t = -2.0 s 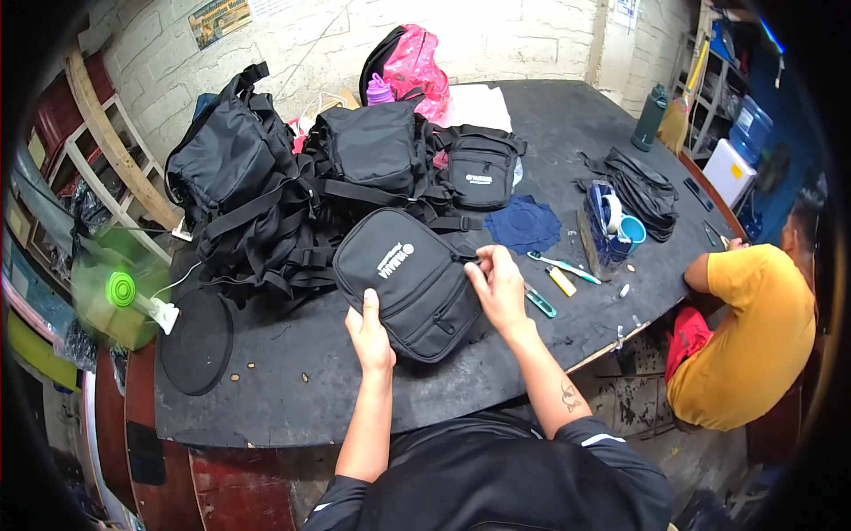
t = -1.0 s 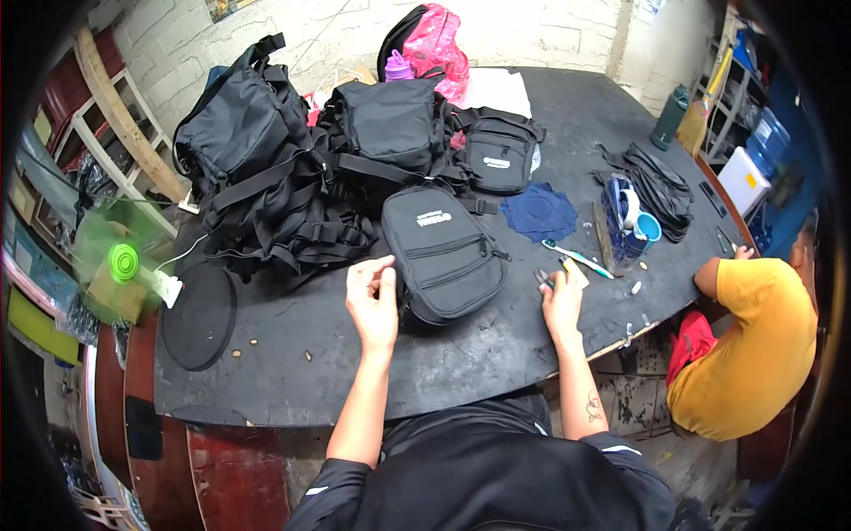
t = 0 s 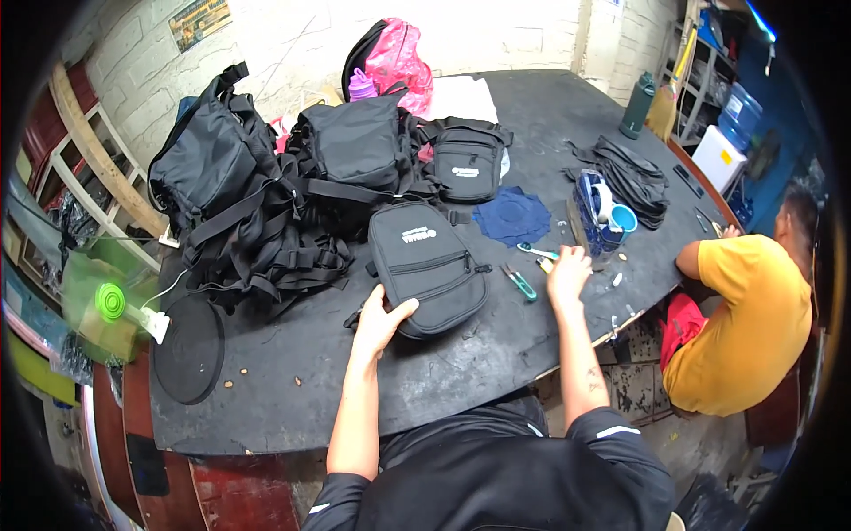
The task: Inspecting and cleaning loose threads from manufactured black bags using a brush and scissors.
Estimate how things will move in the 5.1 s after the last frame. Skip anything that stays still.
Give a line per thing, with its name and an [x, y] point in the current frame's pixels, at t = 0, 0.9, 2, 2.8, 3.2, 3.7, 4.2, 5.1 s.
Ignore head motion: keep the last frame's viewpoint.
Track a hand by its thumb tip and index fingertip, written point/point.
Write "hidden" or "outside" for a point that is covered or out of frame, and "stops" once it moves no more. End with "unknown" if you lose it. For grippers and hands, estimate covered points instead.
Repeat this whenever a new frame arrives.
black zippered bag with white logo: [427, 268] [416, 275] [407, 279] [407, 279] [407, 279] [409, 267] [430, 227] [419, 236]
white and teal toothbrush: [548, 255] [454, 331] [487, 297] [506, 269] [570, 242] [584, 277] stops
left hand: [418, 300]/[410, 283] [399, 293]/[405, 282] [466, 297]/[467, 290] [508, 337]/[509, 331] [526, 371]/[534, 356] [397, 297]/[421, 303] [401, 263]/[411, 244] [431, 292]/[414, 246]
right hand: [557, 260]/[565, 255] [480, 346]/[472, 337] [513, 311]/[506, 301] [516, 283]/[508, 288] [577, 258]/[583, 262] [447, 315]/[433, 321] [507, 221]/[473, 218] [500, 239]/[476, 242]

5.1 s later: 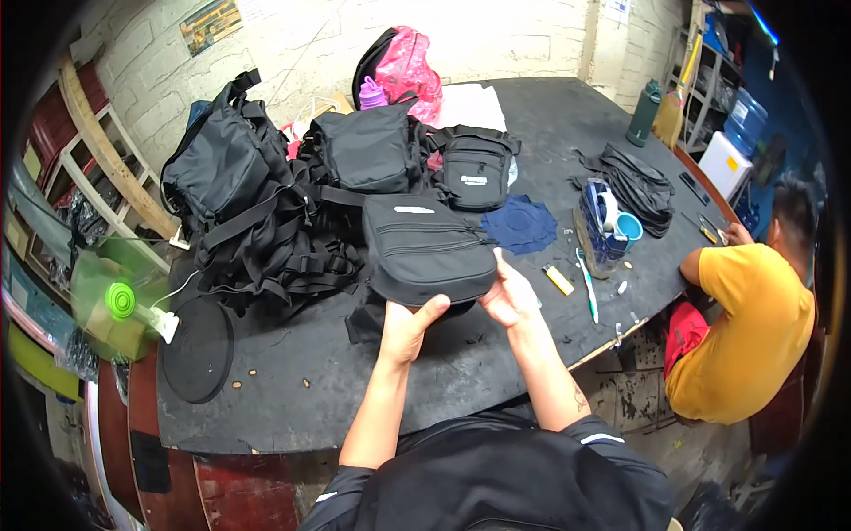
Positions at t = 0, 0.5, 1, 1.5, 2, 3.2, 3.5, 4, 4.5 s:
black zippered bag with white logo: [428, 248] [413, 255] [414, 266] [416, 263] [404, 276] [421, 256] [421, 254] [427, 261] [420, 272]
teal thread snips: hidden [528, 284] [493, 273] [493, 276] [531, 277] [478, 267] [465, 268] [495, 270] [501, 259]
left hand: [439, 301]/[422, 256] [452, 296]/[432, 264] [452, 291]/[434, 264] [456, 300]/[437, 265] [416, 284]/[404, 247] [434, 260]/[438, 263] [435, 262]/[437, 259] [421, 246]/[425, 239] [467, 270]/[471, 254]
right hand: [505, 249]/[482, 252] [533, 288]/[536, 279] [473, 282]/[496, 274] [471, 289]/[494, 281] [553, 257]/[530, 276] [478, 275]/[482, 255] [468, 275]/[470, 258] [478, 277]/[492, 262] [497, 261]/[505, 251]

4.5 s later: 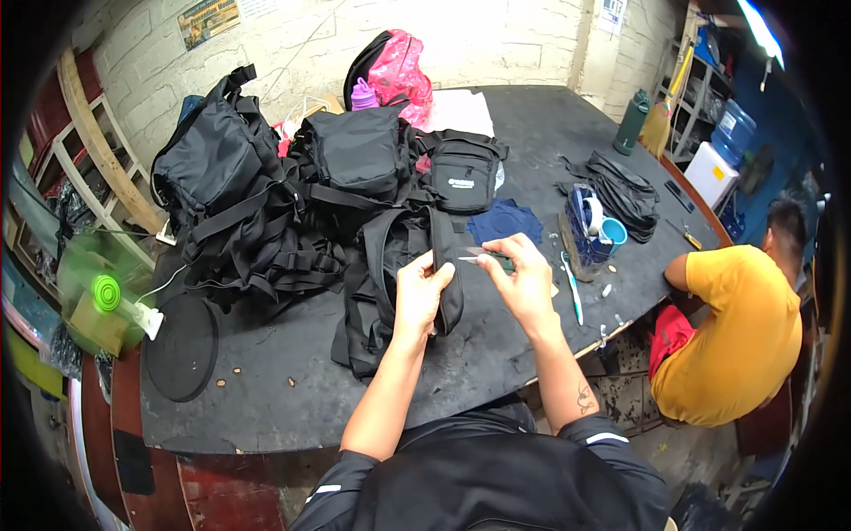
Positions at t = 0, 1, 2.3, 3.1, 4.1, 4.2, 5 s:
black zippered bag with white logo: [412, 263] [406, 267] [424, 300] [423, 294] [421, 294] [420, 292] [420, 274]
teal thread snips: [489, 258] [475, 263] [528, 288] [528, 286] [522, 298] [527, 292] [527, 292]
yellow lighter: [553, 288] [553, 288] [553, 288] [553, 288] [553, 288] [538, 274] hidden
left hand: [456, 268]/[460, 252] [449, 266]/[448, 248] [483, 297]/[473, 286] [479, 298]/[471, 290] [481, 299]/[470, 288] [481, 297]/[470, 284] [450, 285]/[457, 289]
right hand: [486, 259]/[494, 250] [481, 274]/[486, 261] [494, 291]/[518, 296] [489, 297]/[510, 300] [508, 299]/[518, 296] [519, 291]/[529, 284] [469, 304]/[479, 304]

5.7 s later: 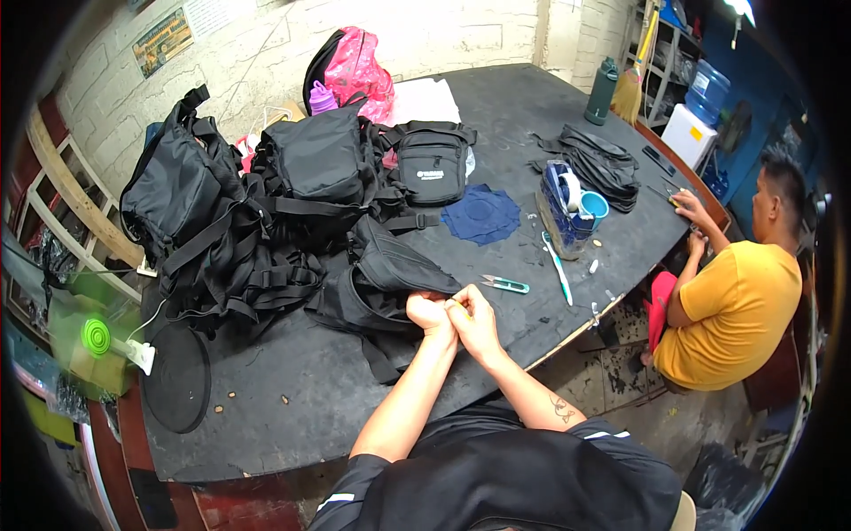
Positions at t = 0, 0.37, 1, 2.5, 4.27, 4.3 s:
black zippered bag with white logo: [392, 276] [386, 279] [401, 290] [398, 229] [395, 245] [395, 246]
teal thread snips: [505, 284] [498, 283] [423, 269] [479, 260] [428, 253] [428, 255]
left hand: [424, 284]/[433, 286] [381, 272]/[380, 254] [394, 263]/[414, 268] [372, 278]/[387, 255] [432, 285]/[428, 273] [432, 286]/[428, 273]
right hand: [450, 304]/[457, 303] [501, 277]/[515, 268] [446, 261]/[448, 247] [468, 252]/[464, 268] [450, 267]/[446, 257] [451, 270]/[447, 259]

